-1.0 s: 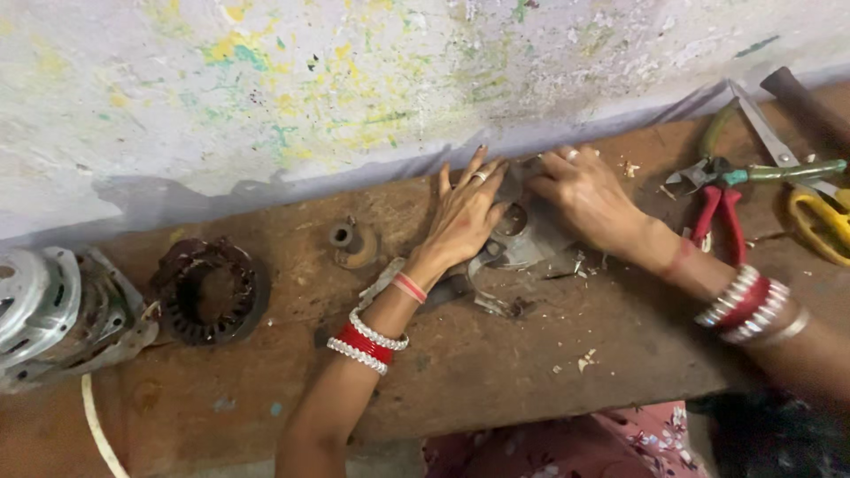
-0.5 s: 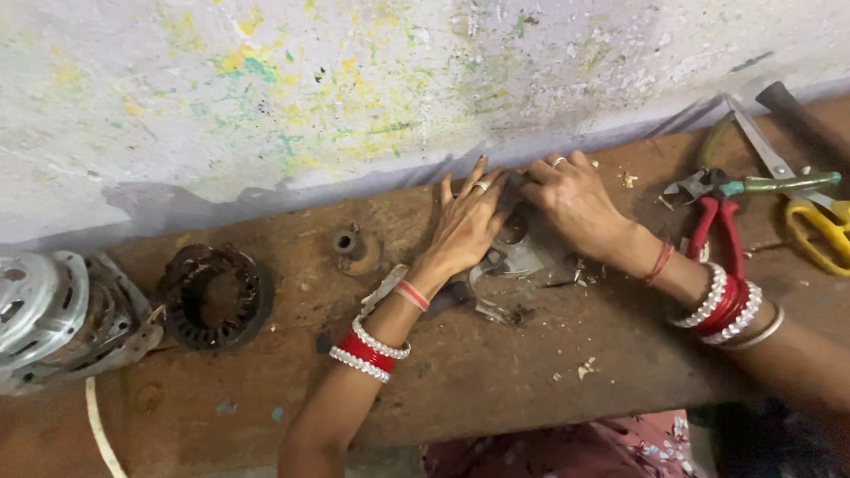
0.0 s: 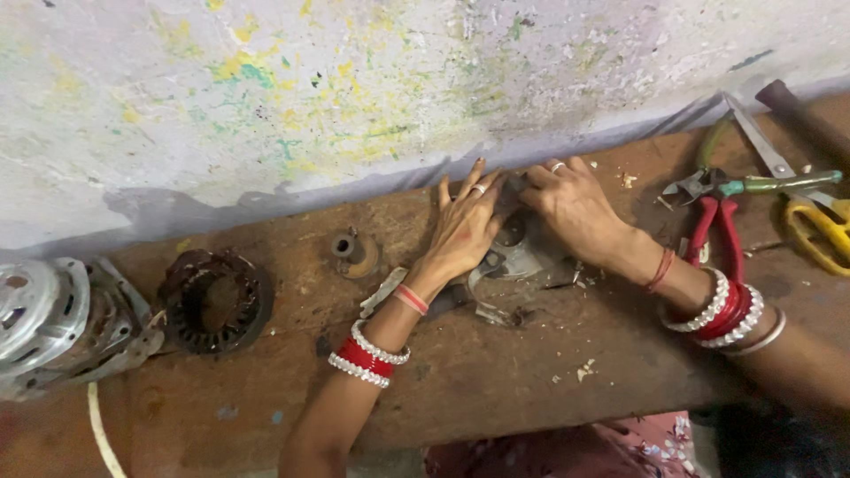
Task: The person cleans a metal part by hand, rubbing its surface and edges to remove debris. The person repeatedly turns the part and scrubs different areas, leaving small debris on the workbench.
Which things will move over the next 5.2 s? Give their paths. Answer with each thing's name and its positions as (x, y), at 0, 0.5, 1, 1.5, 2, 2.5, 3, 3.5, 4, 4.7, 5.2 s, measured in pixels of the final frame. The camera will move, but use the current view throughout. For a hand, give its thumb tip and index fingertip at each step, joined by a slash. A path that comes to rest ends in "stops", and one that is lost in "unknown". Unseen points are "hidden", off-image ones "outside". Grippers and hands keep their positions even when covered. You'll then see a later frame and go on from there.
small dark sandpaper piece: (514, 190) (519, 194) (535, 208) (537, 219) (540, 221) (539, 212) (538, 198) (595, 176) (584, 202) (565, 222) (563, 215)
left hand: (498, 218)/(501, 173) (498, 219)/(499, 173) (499, 218)/(498, 173) (500, 218)/(500, 174) (500, 217)/(501, 171) (506, 215)/(502, 173) (504, 216)/(501, 173) (510, 215)/(493, 163) (503, 223)/(483, 164) (520, 230)/(506, 185) (528, 238)/(512, 184)
right hand: (551, 210)/(529, 195) (555, 209)/(525, 190) (563, 223)/(538, 206) (565, 227)/(537, 211) (562, 223)/(545, 213) (564, 222)/(543, 205) (574, 207)/(538, 188) (606, 188)/(599, 170) (599, 211)/(596, 192) (576, 238)/(571, 217) (576, 228)/(556, 211)

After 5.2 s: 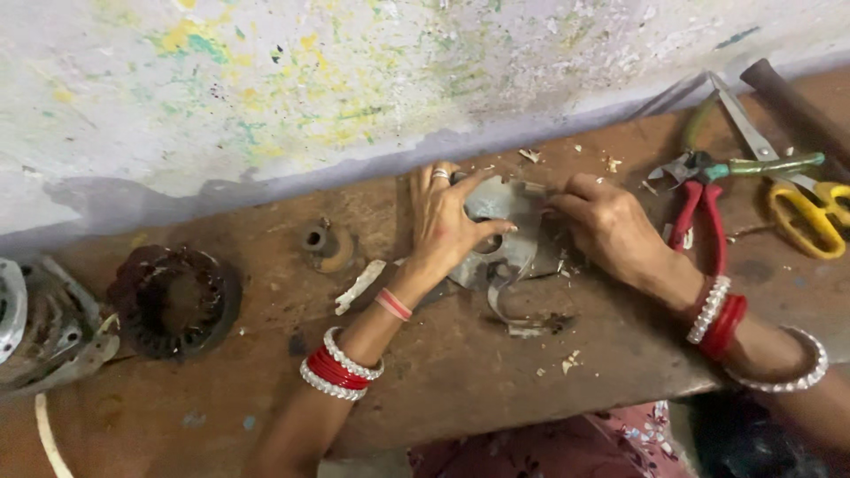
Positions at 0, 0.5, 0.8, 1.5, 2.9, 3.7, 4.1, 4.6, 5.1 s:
small dark sandpaper piece: (546, 206) (515, 199) (531, 194) (491, 201) (514, 200) (500, 203) (495, 202) (521, 193) (552, 179)
left hand: (510, 231)/(493, 174) (513, 227)/(487, 172) (511, 225)/(482, 172) (510, 229)/(480, 172) (505, 221)/(475, 169) stops
right hand: (560, 219)/(539, 201) (543, 215)/(514, 197) (556, 207)/(521, 189) (521, 216)/(500, 198) (544, 211)/(516, 194) (526, 217)/(504, 197) (526, 215)/(503, 195) (550, 206)/(525, 185) (578, 193)/(552, 172)

